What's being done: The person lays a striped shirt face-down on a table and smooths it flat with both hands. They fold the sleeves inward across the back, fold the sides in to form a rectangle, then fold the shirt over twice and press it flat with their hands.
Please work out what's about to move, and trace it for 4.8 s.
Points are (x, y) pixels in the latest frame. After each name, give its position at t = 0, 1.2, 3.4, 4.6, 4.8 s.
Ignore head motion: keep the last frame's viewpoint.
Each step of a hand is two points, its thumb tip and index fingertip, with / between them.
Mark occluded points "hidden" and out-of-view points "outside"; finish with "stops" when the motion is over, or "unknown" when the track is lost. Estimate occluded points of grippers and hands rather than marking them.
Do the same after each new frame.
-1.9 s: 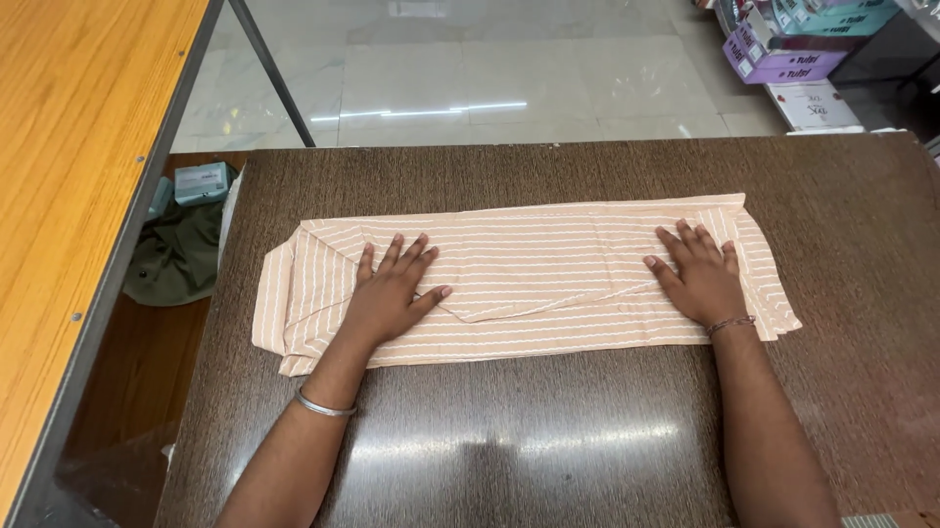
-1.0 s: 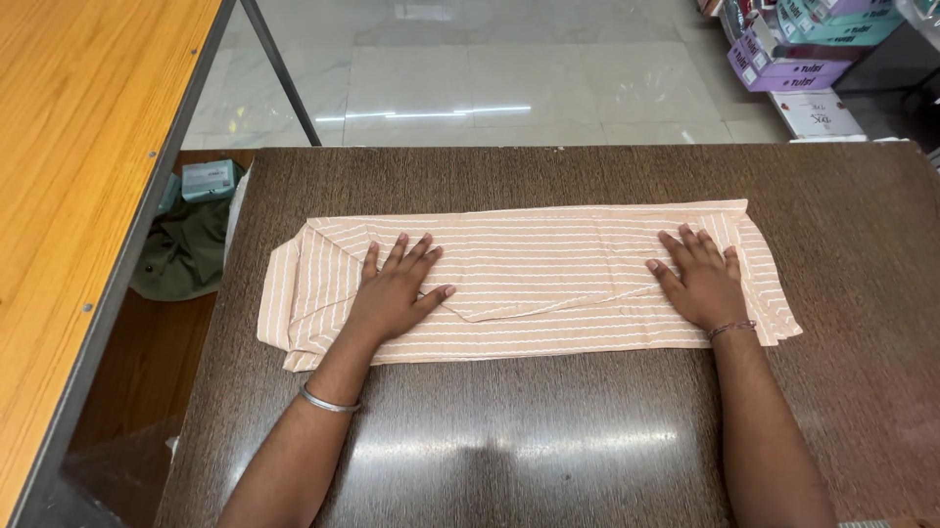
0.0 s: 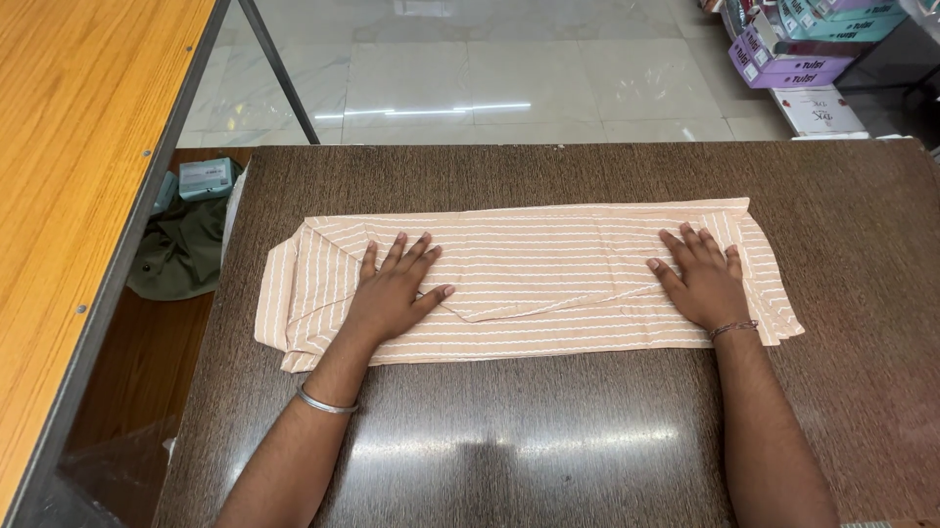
right hand: (653, 264)/(663, 233) (650, 274)/(662, 240) (896, 206)/outside (746, 261)/(778, 278) (752, 258)/(778, 276)

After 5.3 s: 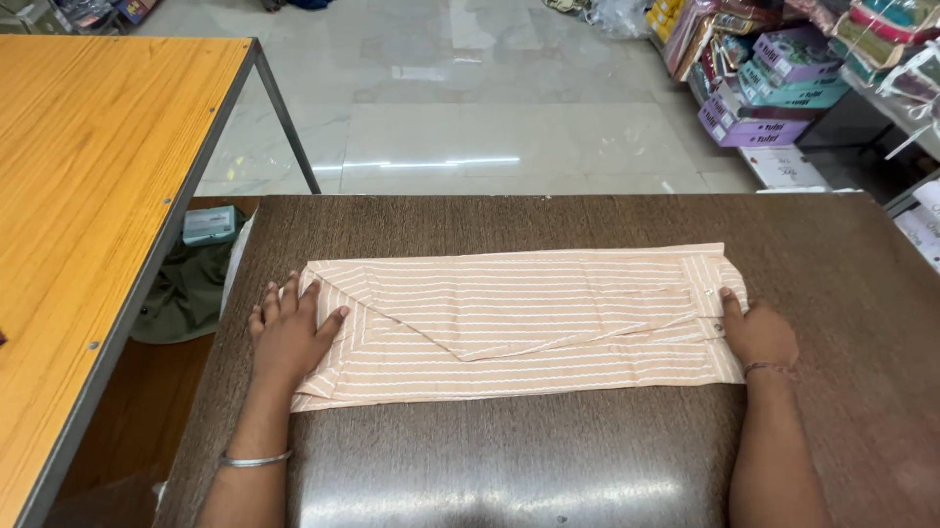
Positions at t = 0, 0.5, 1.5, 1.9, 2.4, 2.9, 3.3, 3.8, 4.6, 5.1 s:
peach striped shirt: (514, 323) (514, 323) (513, 320) (513, 317) (525, 310) (531, 307) (526, 315) (485, 323) (468, 327) (474, 320)
left hand: (343, 311)/(313, 281) (344, 312)/(314, 282) (345, 308)/(317, 280) (346, 309)/(317, 280) (352, 310)/(324, 282) (367, 310)/(341, 283) stops
right hand: (727, 292)/(750, 306) (724, 279)/(753, 304) (709, 265)/(731, 289) (707, 261)/(731, 278) (725, 234)/(748, 243) (725, 211)/(758, 217) (678, 204)/(707, 198) (565, 241)/(584, 233) (533, 266)/(542, 239) (495, 306)/(500, 264)

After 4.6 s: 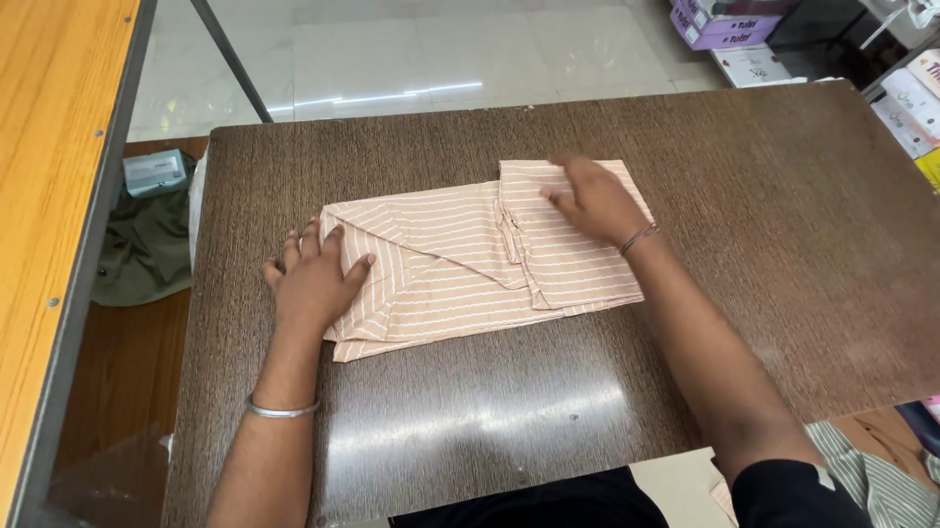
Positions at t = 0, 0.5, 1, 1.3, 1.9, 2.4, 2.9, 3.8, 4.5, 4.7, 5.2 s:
left hand: (370, 256)/(336, 224) (367, 257)/(335, 224) (370, 257)/(339, 223) (438, 241)/(424, 224) (529, 220)/(501, 225) (515, 228)/(514, 235) (516, 228)/(501, 207) (529, 232)/(517, 215) (514, 243)/(515, 216) (514, 244)/(515, 217) (523, 243)/(519, 219)
right hand: (548, 189)/(555, 158) (508, 236)/(508, 189) (599, 162)/(597, 129) (645, 175)/(647, 165) (639, 175)/(637, 168) (633, 178)/(633, 170) (632, 181)/(631, 172) (538, 229)/(538, 189) (544, 223)/(544, 192) (548, 233)/(543, 202) (537, 263)/(526, 217)

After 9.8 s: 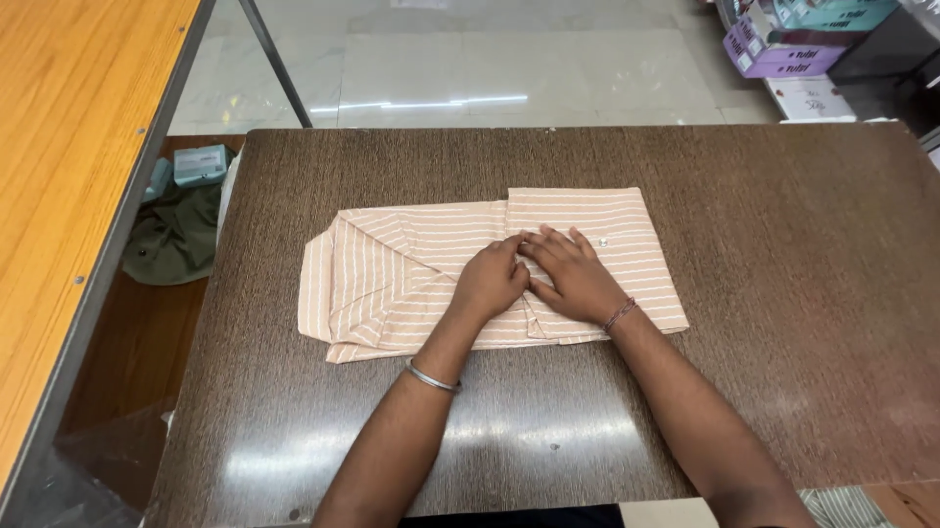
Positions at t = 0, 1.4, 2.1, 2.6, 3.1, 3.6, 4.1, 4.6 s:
right hand: (529, 283)/(522, 243) (530, 285)/(523, 246) (530, 286)/(522, 246) (530, 284)/(523, 246) (529, 283)/(526, 247) (526, 283)/(523, 242) (545, 258)/(559, 217) (547, 258)/(557, 225)

